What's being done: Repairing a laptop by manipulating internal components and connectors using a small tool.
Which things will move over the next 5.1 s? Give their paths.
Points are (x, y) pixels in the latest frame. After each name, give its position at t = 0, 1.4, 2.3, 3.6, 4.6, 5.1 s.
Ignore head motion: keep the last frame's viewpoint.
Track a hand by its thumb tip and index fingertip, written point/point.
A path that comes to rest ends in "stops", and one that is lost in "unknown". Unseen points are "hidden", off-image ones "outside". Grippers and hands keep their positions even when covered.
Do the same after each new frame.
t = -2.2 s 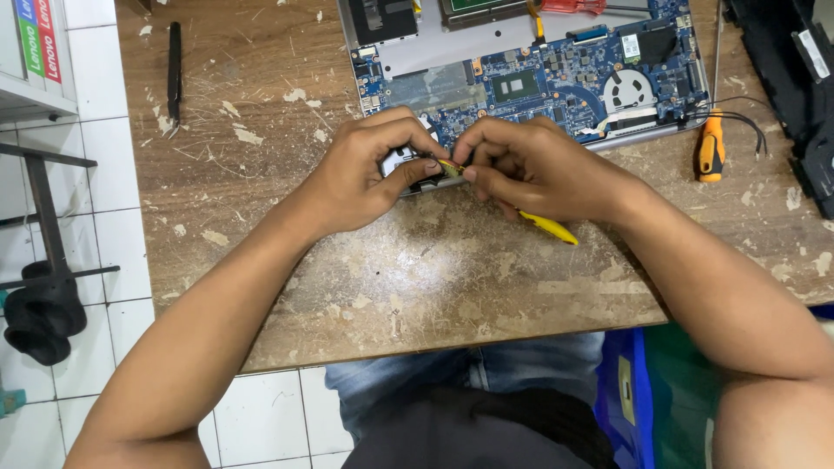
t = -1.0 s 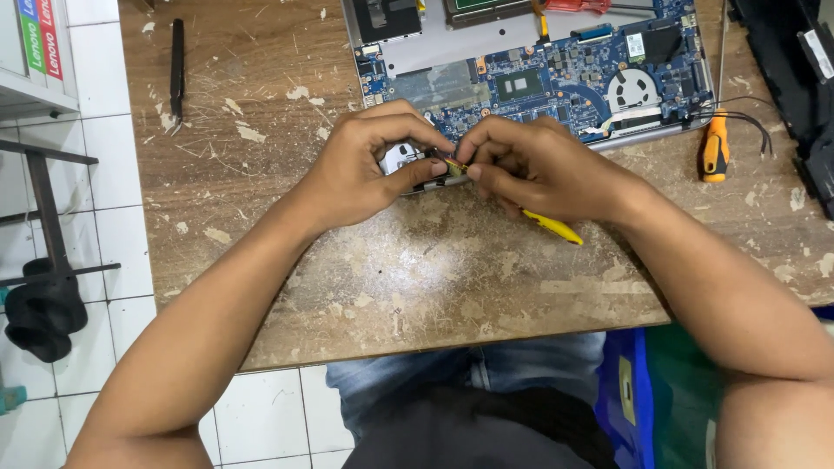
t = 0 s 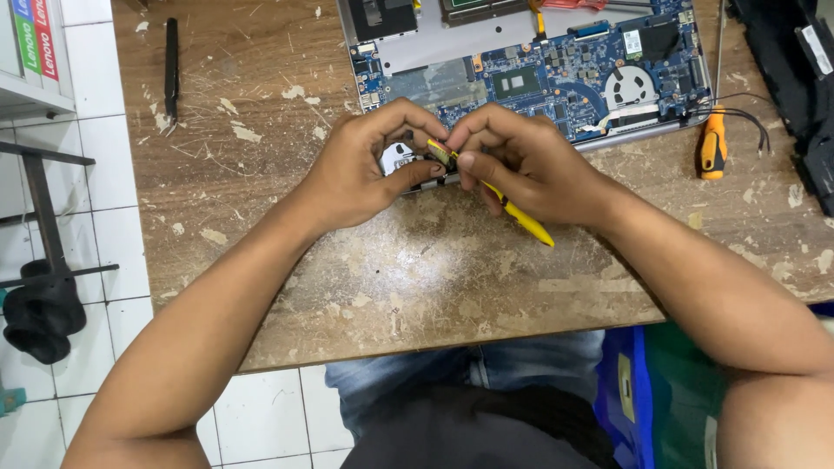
yellow and red toothbrush: (491, 193) (526, 110) stops
left hand: (436, 169)/(446, 137) (438, 177)/(441, 117) (446, 181)/(440, 113) (442, 177)/(441, 115) (444, 172)/(435, 105) (447, 169)/(436, 114)
right hand: (465, 160)/(449, 149) (450, 173)/(447, 149) (453, 172)/(454, 171) (451, 166)/(448, 157) stops

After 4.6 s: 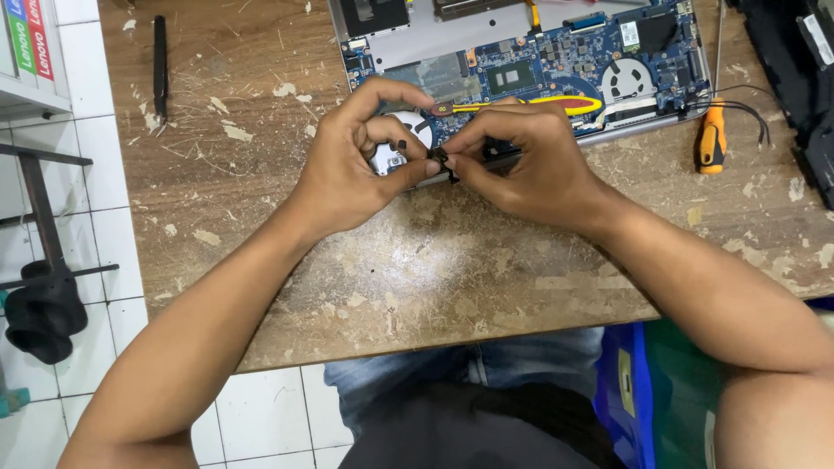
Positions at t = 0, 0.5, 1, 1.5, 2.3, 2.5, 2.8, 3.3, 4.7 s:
left hand: (437, 169)/(426, 101) (440, 167)/(428, 110) (440, 161)/(432, 144) (432, 160)/(427, 134) (434, 163)/(431, 151) (441, 162)/(430, 157) (437, 159)/(428, 155) (420, 171)/(441, 136) (437, 175)/(422, 89)
right hand: (448, 161)/(442, 152) (445, 161)/(443, 158) (444, 158)/(440, 151) (435, 174)/(439, 159) (440, 165)/(443, 163) (445, 161)/(445, 163) (440, 163)/(442, 156) (437, 176)/(448, 178) (443, 172)/(437, 151)

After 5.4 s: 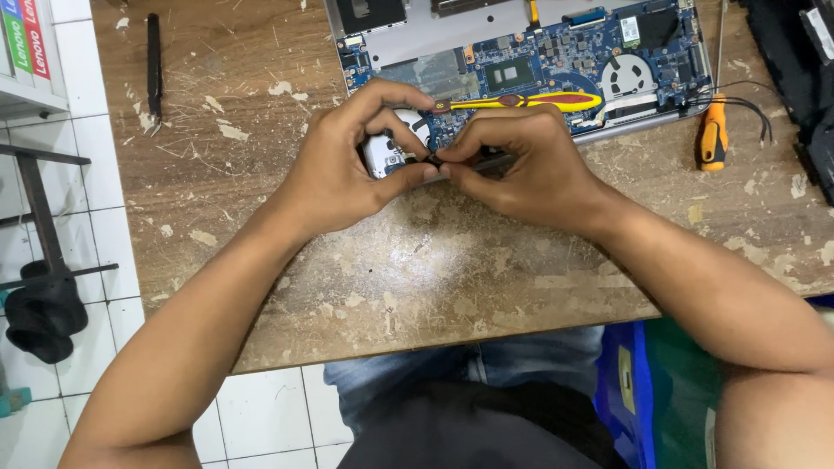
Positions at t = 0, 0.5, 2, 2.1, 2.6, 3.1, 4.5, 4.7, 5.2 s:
left hand: (438, 180)/(430, 106) (437, 181)/(427, 169) (436, 177)/(430, 162) (436, 177)/(430, 163) (434, 183)/(432, 165) (435, 180)/(430, 168) (439, 174)/(433, 163) stops

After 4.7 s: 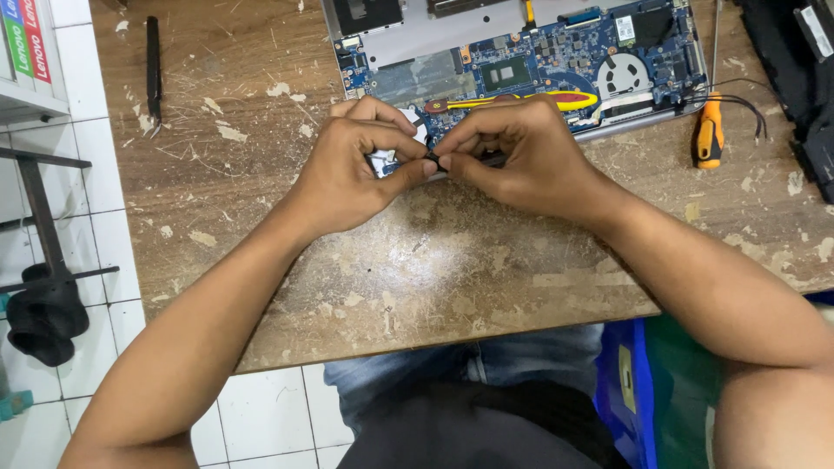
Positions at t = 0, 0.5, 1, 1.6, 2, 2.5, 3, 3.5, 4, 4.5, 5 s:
yellow and red toothbrush: (513, 99) (513, 99) (512, 104) (514, 128) (509, 134) (514, 134) (514, 135) (510, 140) (496, 146) (503, 145) (513, 145)
right hand: (438, 163)/(431, 154) (440, 164)/(432, 154) (465, 119)/(461, 93) (474, 134)/(469, 125) (458, 154)/(456, 146) (461, 156)/(462, 150) (463, 156)/(462, 147) (462, 157)/(460, 151) (449, 155)/(445, 148) (456, 159)/(453, 151) (465, 162)/(464, 156)

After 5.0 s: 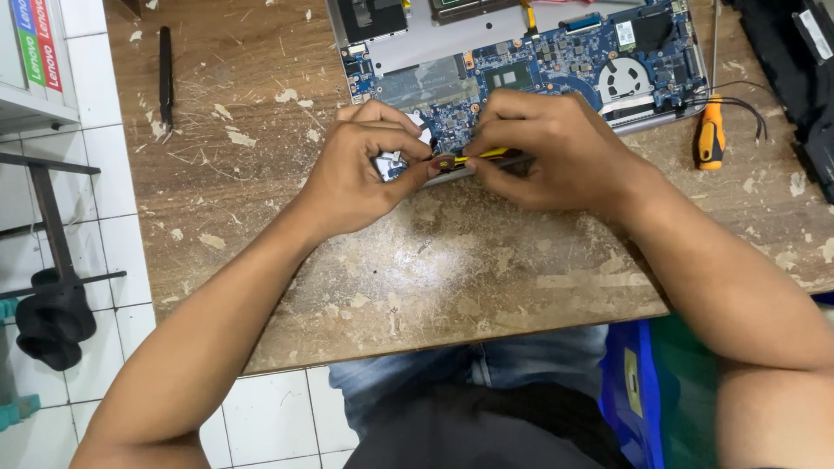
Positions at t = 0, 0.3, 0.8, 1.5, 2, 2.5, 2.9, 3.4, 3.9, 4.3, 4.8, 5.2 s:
yellow and red toothbrush: (516, 147) (503, 152) (518, 151) (503, 157) (505, 153) (524, 149) (524, 152) (529, 151) (519, 155) (504, 166) (507, 185) (502, 185)
right hand: (469, 164)/(468, 158) (458, 164)/(457, 156) (469, 164)/(472, 162) (459, 164)/(462, 162) (459, 159)/(463, 156) (478, 163)/(494, 166) (479, 166)/(486, 171) (483, 166)/(493, 173) (475, 167)/(488, 170) (458, 169)/(464, 172) (457, 177)/(472, 183) (459, 173)/(465, 178)

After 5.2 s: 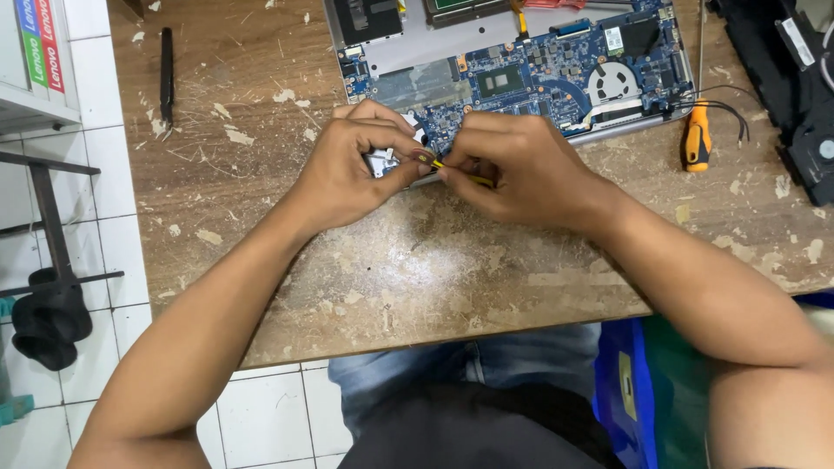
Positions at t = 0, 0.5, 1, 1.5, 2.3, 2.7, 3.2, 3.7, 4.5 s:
yellow and red toothbrush: (491, 184) (496, 184) (500, 179) (529, 181) (490, 165) (494, 163) (495, 166) (489, 170) (480, 178)
right hand: (451, 172)/(455, 176) (452, 177)/(459, 177) (457, 170)/(460, 173) (491, 182)/(489, 181) (447, 160)/(447, 162) (450, 158)/(451, 161) stops

